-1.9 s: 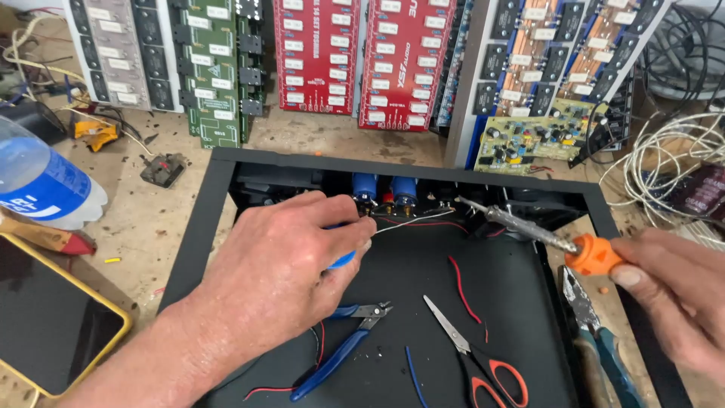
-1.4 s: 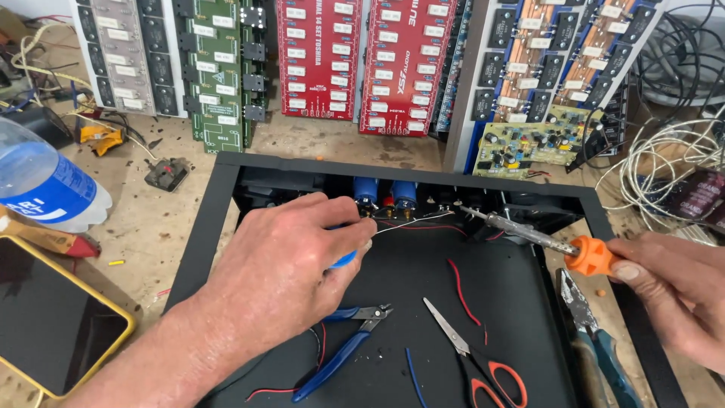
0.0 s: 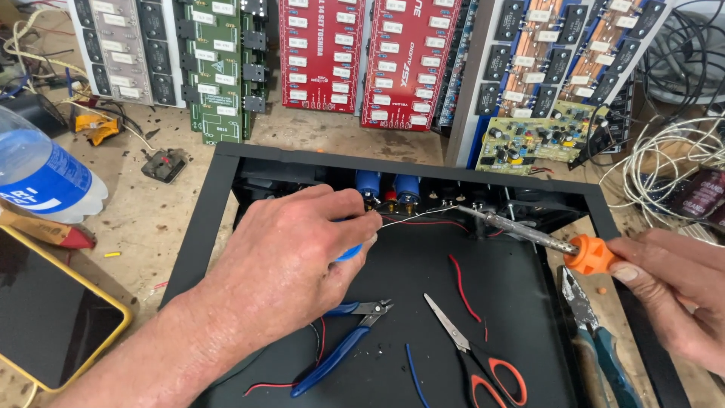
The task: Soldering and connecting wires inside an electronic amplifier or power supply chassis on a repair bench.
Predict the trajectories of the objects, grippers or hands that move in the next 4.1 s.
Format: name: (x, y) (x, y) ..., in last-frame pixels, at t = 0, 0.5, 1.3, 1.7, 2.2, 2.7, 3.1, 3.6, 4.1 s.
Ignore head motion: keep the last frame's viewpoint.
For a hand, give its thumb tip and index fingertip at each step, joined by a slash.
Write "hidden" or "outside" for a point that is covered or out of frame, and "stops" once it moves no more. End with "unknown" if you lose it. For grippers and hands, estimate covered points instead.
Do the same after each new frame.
orange-handled soldering iron: (588, 255) (589, 255) (591, 256) (591, 255) (592, 254) (591, 254) (591, 255) (604, 251) (621, 242)
blue spool of solder wire: (346, 246) (347, 247) (352, 245) (353, 245) (356, 243) (359, 241) stops
left hand: (368, 236)/(365, 236) (369, 236)/(361, 237) (368, 237)/(370, 233) (373, 237)/(370, 235) (372, 239)/(375, 233) (375, 234)/(375, 233) (377, 232)/(374, 233) (376, 220)/(365, 226) (374, 232)/(378, 216)
right hand: (617, 273)/(605, 242) (618, 272)/(606, 242) (625, 277)/(606, 245) (621, 281)/(605, 246) (620, 276)/(605, 245) (622, 274)/(604, 242) (623, 276)/(604, 240) (635, 273)/(624, 238) (651, 255)/(633, 232)

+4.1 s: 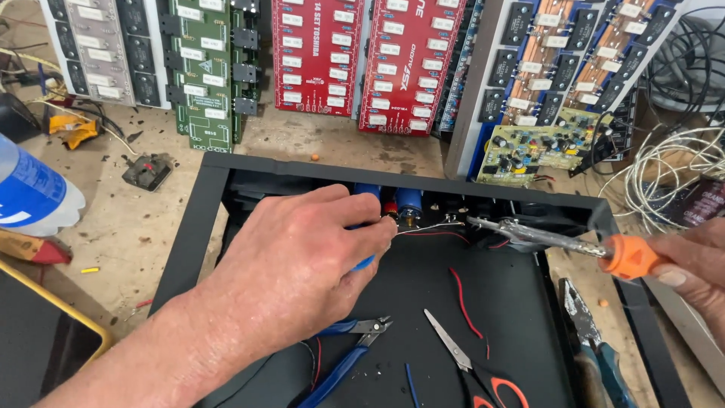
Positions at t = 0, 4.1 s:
orange-handled soldering iron: (625, 256) (647, 252)
blue spool of solder wire: (360, 258) (381, 266)
left hand: (375, 254)/(380, 238) (394, 253)/(383, 253)
right hand: (657, 271)/(638, 246) (656, 255)/(637, 237)

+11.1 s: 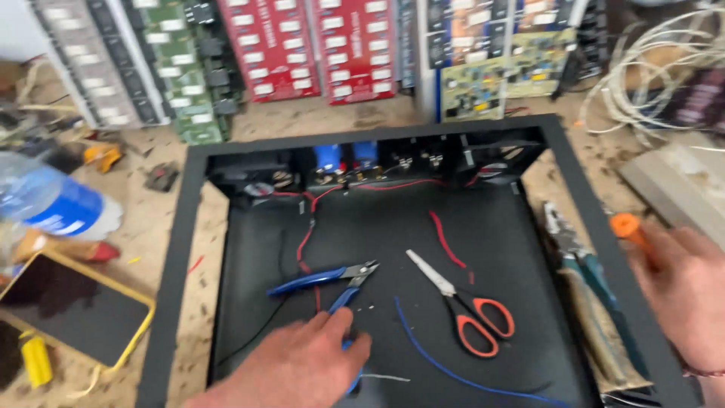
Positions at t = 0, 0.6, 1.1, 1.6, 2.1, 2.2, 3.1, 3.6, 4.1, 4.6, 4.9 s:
blue-handled flush cutters: (338, 284) (342, 296) (343, 260) (353, 256) (354, 218) (370, 228) (377, 220) (372, 214) (374, 206) (363, 212) (361, 212)
left hand: (336, 366)/(358, 342) (304, 309)/(321, 279) (352, 275)/(348, 272) (382, 276)/(368, 282) (358, 242)/(371, 245) (370, 247)/(385, 240) (378, 236)/(399, 234) (386, 216)/(386, 228) (344, 253)/(362, 239) (330, 262)/(334, 271) (339, 263)/(331, 268)
right hand: (636, 243)/(633, 240) (635, 241)/(640, 245) (625, 248)/(641, 224) (623, 244)/(633, 222) (625, 243)/(636, 228) stops

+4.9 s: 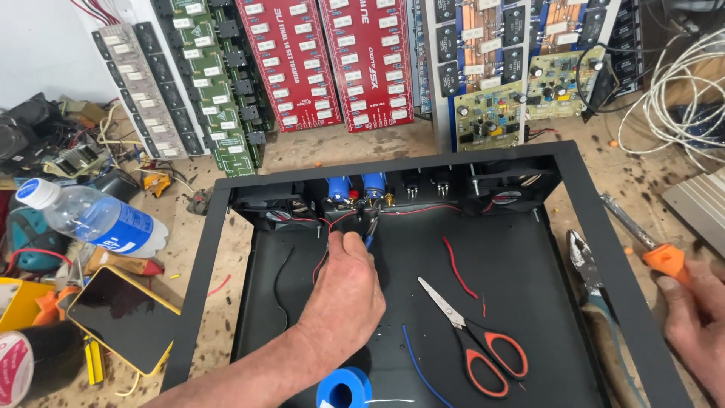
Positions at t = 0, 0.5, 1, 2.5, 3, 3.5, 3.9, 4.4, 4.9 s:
orange-handled soldering iron: (665, 258) (677, 256) (693, 252) (496, 246) (496, 244) (495, 244) (497, 243) (495, 245) (491, 245)
left hand: (341, 288)/(336, 292) (348, 278)/(346, 290) (340, 289)/(357, 304) (363, 286)/(368, 261) (361, 283)/(364, 257) (355, 284)/(360, 250) (363, 282)/(369, 255) (350, 273)/(358, 253) (340, 275)/(357, 258)

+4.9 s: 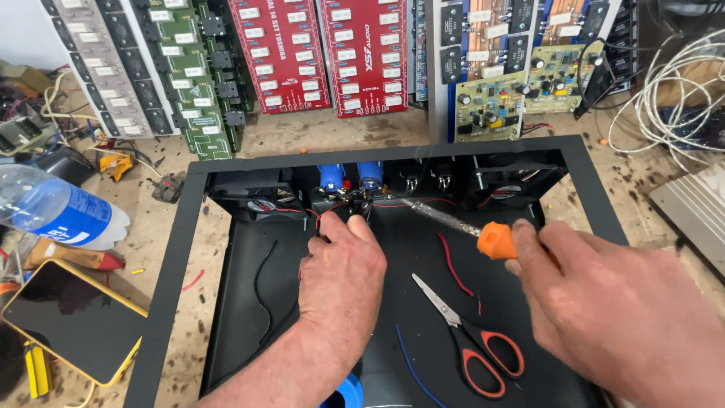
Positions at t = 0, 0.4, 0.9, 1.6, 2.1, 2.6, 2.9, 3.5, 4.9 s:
left hand: (329, 271)/(349, 253) (328, 268)/(349, 252) (330, 271)/(349, 252) (328, 268)/(347, 252) (324, 261)/(347, 253) (322, 263)/(348, 255) (322, 265)/(347, 257) (323, 270)/(346, 257) (315, 254)/(332, 243)
right hand: (529, 269)/(524, 221) (521, 262)/(520, 216) (521, 263)/(531, 245) (518, 268)/(523, 247) (511, 268)/(510, 225) (524, 251)/(516, 227) (524, 253)/(516, 224) (513, 252)/(515, 229) (514, 267)/(512, 226)

